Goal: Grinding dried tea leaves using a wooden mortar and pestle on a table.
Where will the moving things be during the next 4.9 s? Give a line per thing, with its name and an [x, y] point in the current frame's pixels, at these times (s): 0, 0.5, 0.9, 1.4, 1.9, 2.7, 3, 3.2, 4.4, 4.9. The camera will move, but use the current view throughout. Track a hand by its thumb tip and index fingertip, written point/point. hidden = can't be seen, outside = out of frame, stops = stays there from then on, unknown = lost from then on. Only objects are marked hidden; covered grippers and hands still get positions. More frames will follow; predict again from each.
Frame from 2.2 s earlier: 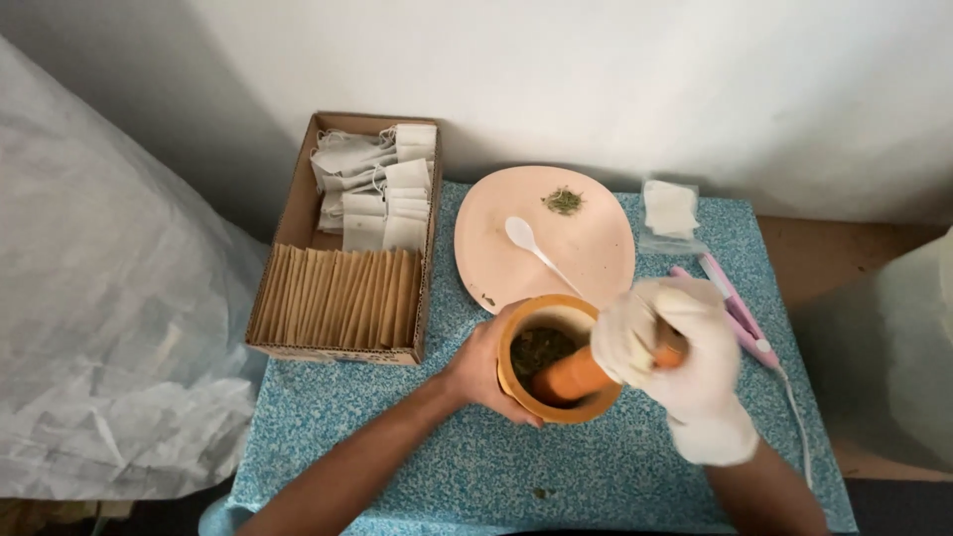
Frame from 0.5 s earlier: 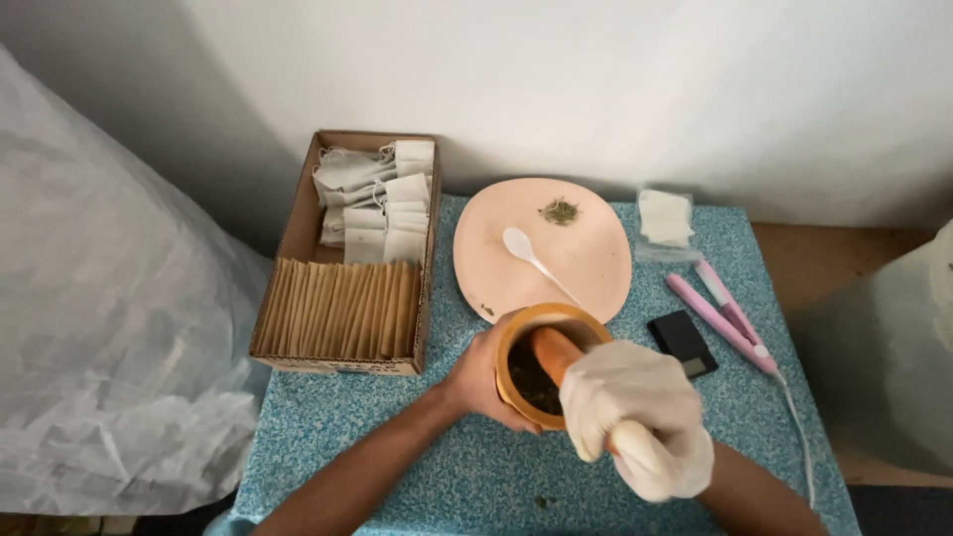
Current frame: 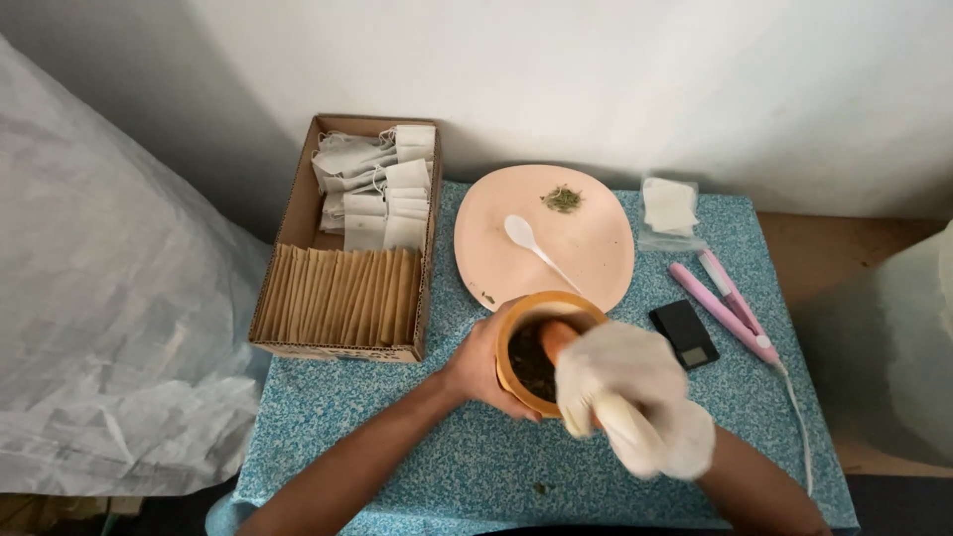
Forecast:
orange wooden pestle: [582, 372] [582, 371] [583, 367] [590, 330] [582, 345] [581, 362] [560, 391] [563, 394] [573, 365] [568, 365]
right hand: [593, 384]/[591, 434] [577, 391]/[588, 436] [582, 343]/[585, 400] [642, 236]/[618, 287] [709, 281]/[638, 327] [674, 379]/[616, 404] [584, 414]/[583, 447] [663, 466]/[596, 458] [614, 400]/[596, 421] [611, 406]/[591, 425]

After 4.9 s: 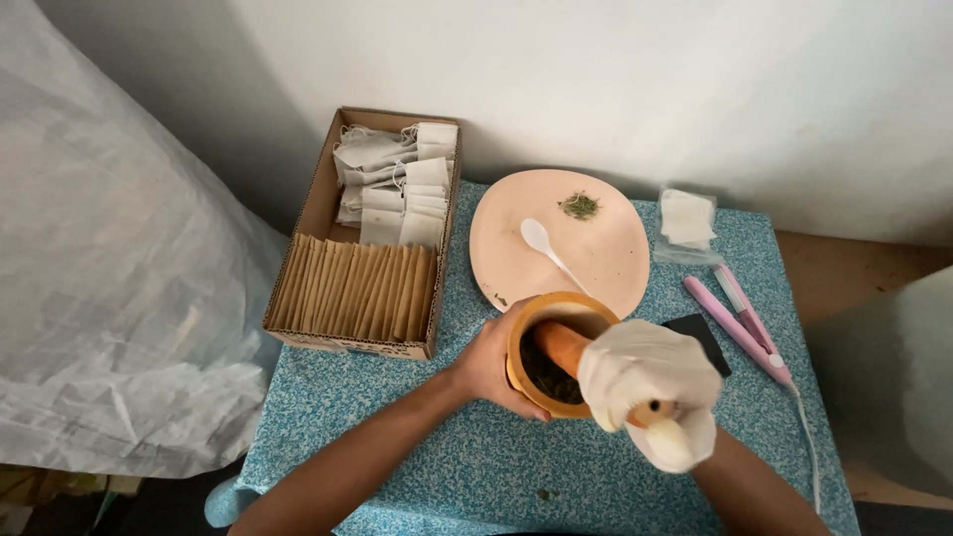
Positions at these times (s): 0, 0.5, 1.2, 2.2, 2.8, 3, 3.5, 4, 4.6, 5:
orange wooden pestle: [590, 368] [599, 368] [604, 364] [617, 344] [609, 351] [614, 353] [611, 353] [607, 365] stops
right hand: [634, 412]/[610, 430] [675, 438]/[620, 431] [603, 349]/[617, 405] [695, 266]/[662, 321] [695, 273]/[670, 343] [698, 277]/[675, 348] [714, 281]/[687, 355] [702, 312]/[663, 374] [699, 308]/[648, 370] [704, 329]/[653, 384]

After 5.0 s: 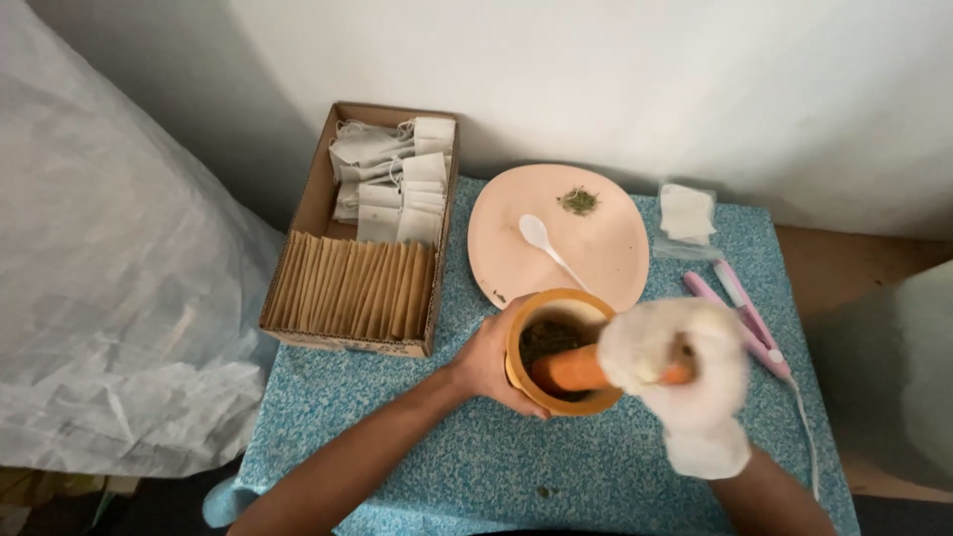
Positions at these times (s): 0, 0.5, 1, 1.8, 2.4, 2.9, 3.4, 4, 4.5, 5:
orange wooden pestle: [603, 366] [602, 372] [618, 358] [591, 353] [602, 377] [594, 392] [578, 361] [609, 360] [614, 348] [610, 342]
left hand: [547, 413]/[560, 292] [548, 410]/[562, 294] [549, 408]/[560, 292] [540, 412]/[550, 295] stops
right hand: [707, 327]/[654, 382] [704, 314]/[654, 396] [746, 302]/[704, 370] [649, 297]/[622, 354] [659, 346]/[658, 405] [653, 362]/[617, 410] [613, 289]/[582, 350] [672, 293]/[638, 365] [741, 332]/[666, 362] [671, 329]/[662, 397]

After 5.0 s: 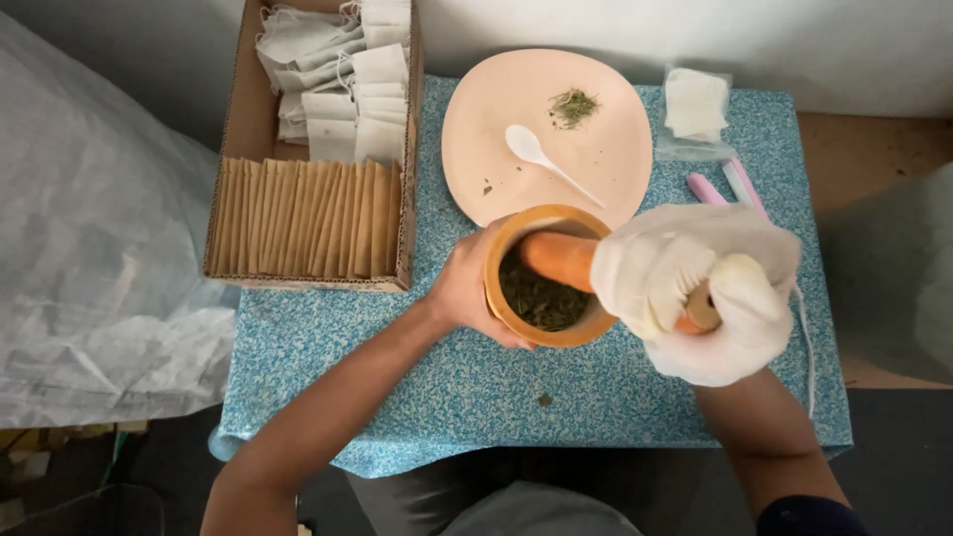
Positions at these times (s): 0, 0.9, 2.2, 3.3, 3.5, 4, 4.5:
orange wooden pestle: [606, 271] [587, 276] [656, 301] [603, 287] [628, 273] [594, 263] [599, 271]
left hand: [532, 339]/[533, 220] [531, 334]/[530, 216] [494, 322]/[520, 218] [493, 323]/[515, 208] [505, 326]/[510, 200] [562, 290]/[605, 233] [508, 224]/[556, 217]
right hand: [685, 252]/[668, 332] [642, 267]/[666, 323] [676, 314]/[730, 287] [596, 245]/[578, 271] [693, 213]/[620, 246] [543, 217]/[555, 216] [563, 234]/[546, 239]

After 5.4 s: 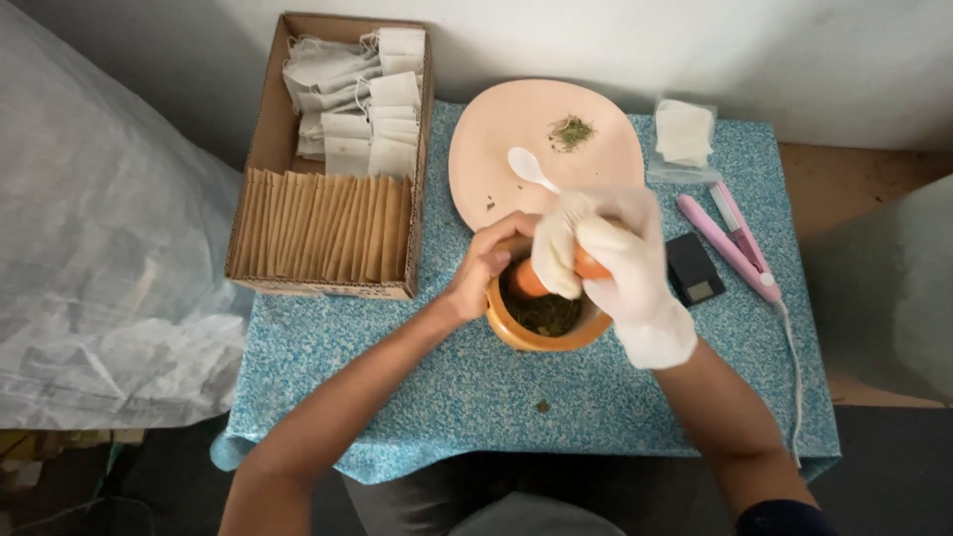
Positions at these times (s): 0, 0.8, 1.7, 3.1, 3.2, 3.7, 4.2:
orange wooden pestle: [554, 271] [569, 277] [582, 312] [534, 267] [524, 268] [568, 335] [595, 309]
left hand: [515, 257]/[552, 248] [513, 252]/[556, 240] [511, 250]/[550, 239] [517, 249]/[539, 242] [514, 248]/[530, 248] [512, 255]/[553, 239] [509, 252]/[547, 239]
right hand: [563, 231]/[566, 268] [548, 273]/[560, 319] [629, 361]/[582, 372] [498, 168]/[503, 221] [483, 177]/[487, 238] [529, 342]/[527, 381] [683, 354]/[620, 355]

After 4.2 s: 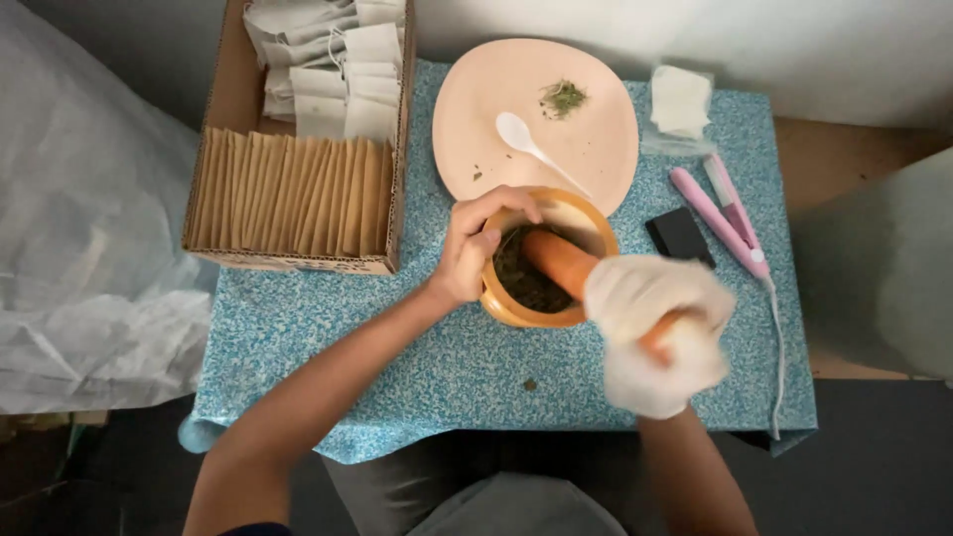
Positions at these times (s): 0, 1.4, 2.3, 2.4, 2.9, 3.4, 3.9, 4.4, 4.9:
orange wooden pestle: [594, 286] [585, 280] [607, 285] [612, 269] [592, 223] [594, 306] [600, 269] [586, 218] [556, 296]
right hand: [690, 336]/[618, 336] [548, 267]/[572, 332] [731, 317]/[657, 318] [715, 261]/[684, 291] [681, 119]/[653, 166] [575, 298]/[588, 355] [689, 280]/[660, 299] [664, 113]/[644, 167] [526, 289]/[536, 338]

